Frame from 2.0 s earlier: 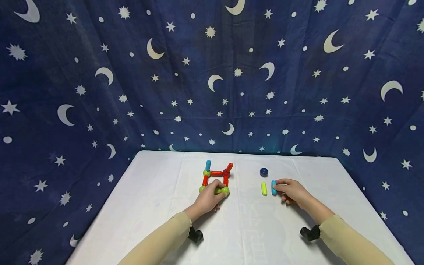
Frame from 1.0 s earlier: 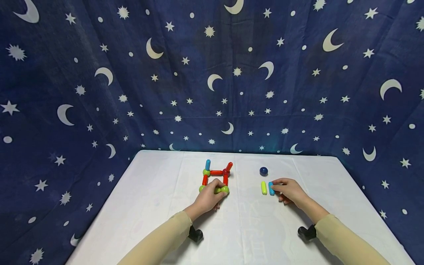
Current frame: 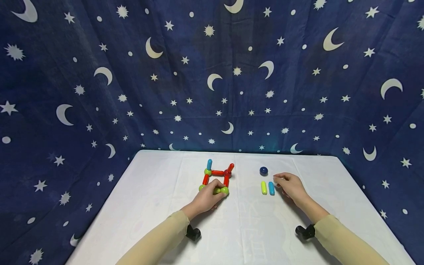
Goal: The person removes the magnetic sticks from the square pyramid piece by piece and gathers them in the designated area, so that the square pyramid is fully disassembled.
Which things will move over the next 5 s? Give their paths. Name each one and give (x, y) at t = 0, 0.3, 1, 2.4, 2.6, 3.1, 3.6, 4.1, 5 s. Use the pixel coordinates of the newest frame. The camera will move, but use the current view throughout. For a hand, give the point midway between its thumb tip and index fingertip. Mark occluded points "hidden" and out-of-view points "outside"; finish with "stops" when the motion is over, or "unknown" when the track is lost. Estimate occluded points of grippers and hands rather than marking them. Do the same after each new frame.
red magnetic stick: (231, 168) (234, 173) (235, 185) stops
blue magnetic stick: (209, 164) (213, 166) (224, 167) (229, 168) stops
green magnetic ball: (208, 172) (211, 173) (222, 174) (227, 173) stops
red magnetic stick: (206, 180) (208, 180) (213, 176) (217, 172) stops
left hand: (227, 193) (226, 197) (215, 197) (229, 191) stops
right hand: (276, 178) (260, 176) (235, 187) (238, 183) stops

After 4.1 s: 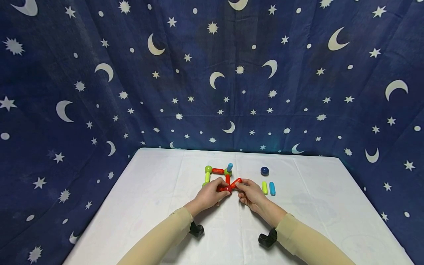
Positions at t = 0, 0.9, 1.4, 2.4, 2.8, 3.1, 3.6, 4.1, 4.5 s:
red magnetic stick: (235, 183) (235, 183) (236, 183) (281, 184) (280, 187) stops
right hand: (238, 183) (239, 183) (239, 182) (283, 182) (283, 186) stops

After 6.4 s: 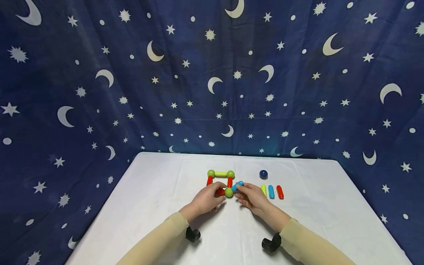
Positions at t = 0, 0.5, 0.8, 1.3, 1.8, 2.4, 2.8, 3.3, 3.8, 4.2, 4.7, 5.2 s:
blue magnetic stick: (237, 186) (238, 185) (238, 186) (238, 186) (237, 186) (247, 179) (281, 175) (290, 191) stops
right hand: (239, 187) (240, 186) (240, 186) (240, 186) (240, 186) (250, 178) (285, 173) (294, 191) stops

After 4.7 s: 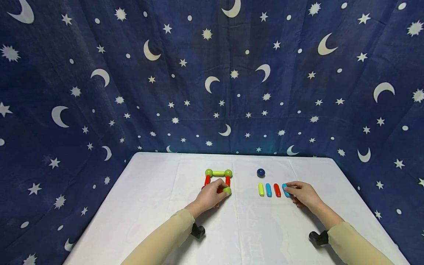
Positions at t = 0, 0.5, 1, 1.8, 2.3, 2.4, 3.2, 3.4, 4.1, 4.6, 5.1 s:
green magnetic ball: (227, 191) (227, 191) (227, 191) (226, 191) (226, 191) (226, 191) (230, 190) (233, 188) (234, 185) (232, 184) (228, 186)
red magnetic stick: (228, 181) (228, 181) (228, 181) (228, 181) (228, 181) (228, 181) (228, 181) (229, 179) (228, 179) (223, 182) (221, 190)
magnetic stick and ball frame: (217, 181) (218, 181) (218, 181) (217, 181) (218, 181) (217, 181) (216, 182) (216, 182) (212, 184) (211, 196) (218, 218)
left hand: (230, 193) (230, 193) (229, 193) (224, 193) (223, 192) (223, 192) (221, 196) (220, 199) (209, 199) (221, 212) (227, 198)
right hand: (289, 189) (289, 188) (293, 184) (235, 191) (227, 192) (227, 191) (231, 190) (234, 189) (234, 187) (231, 184) (229, 187)

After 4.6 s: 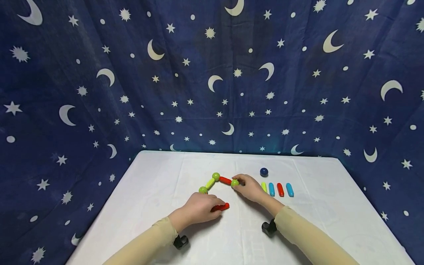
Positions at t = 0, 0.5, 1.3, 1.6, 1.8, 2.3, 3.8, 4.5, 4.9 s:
green magnetic ball: (235, 183) (230, 185) (231, 186) (231, 186) (231, 186) (230, 186) (276, 171) stops
red magnetic stick: (225, 180) (223, 188) (224, 186) (224, 186) (223, 187) (223, 188) stops
magnetic stick and ball frame: (213, 194) (220, 216) stops
left hand: (224, 211) (229, 196) (227, 189) (227, 189) (227, 190) (226, 191) (222, 192) stops
right hand: (234, 183) (232, 186) (232, 187) (232, 188) (232, 188) (232, 188) (279, 172) stops

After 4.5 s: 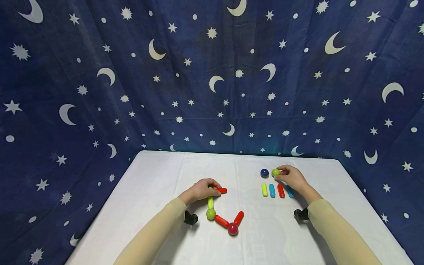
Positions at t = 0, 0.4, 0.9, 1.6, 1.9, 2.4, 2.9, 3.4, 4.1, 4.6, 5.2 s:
red magnetic stick: (221, 191) (221, 191) (221, 191) (221, 190) (221, 191) (230, 191) (233, 192) (233, 192) (233, 191) (238, 185) (280, 172)
right hand: (279, 175) (280, 175) (279, 174) (280, 173) (284, 162) (240, 185) (234, 194) (233, 195) (234, 193) (239, 186) (281, 170)

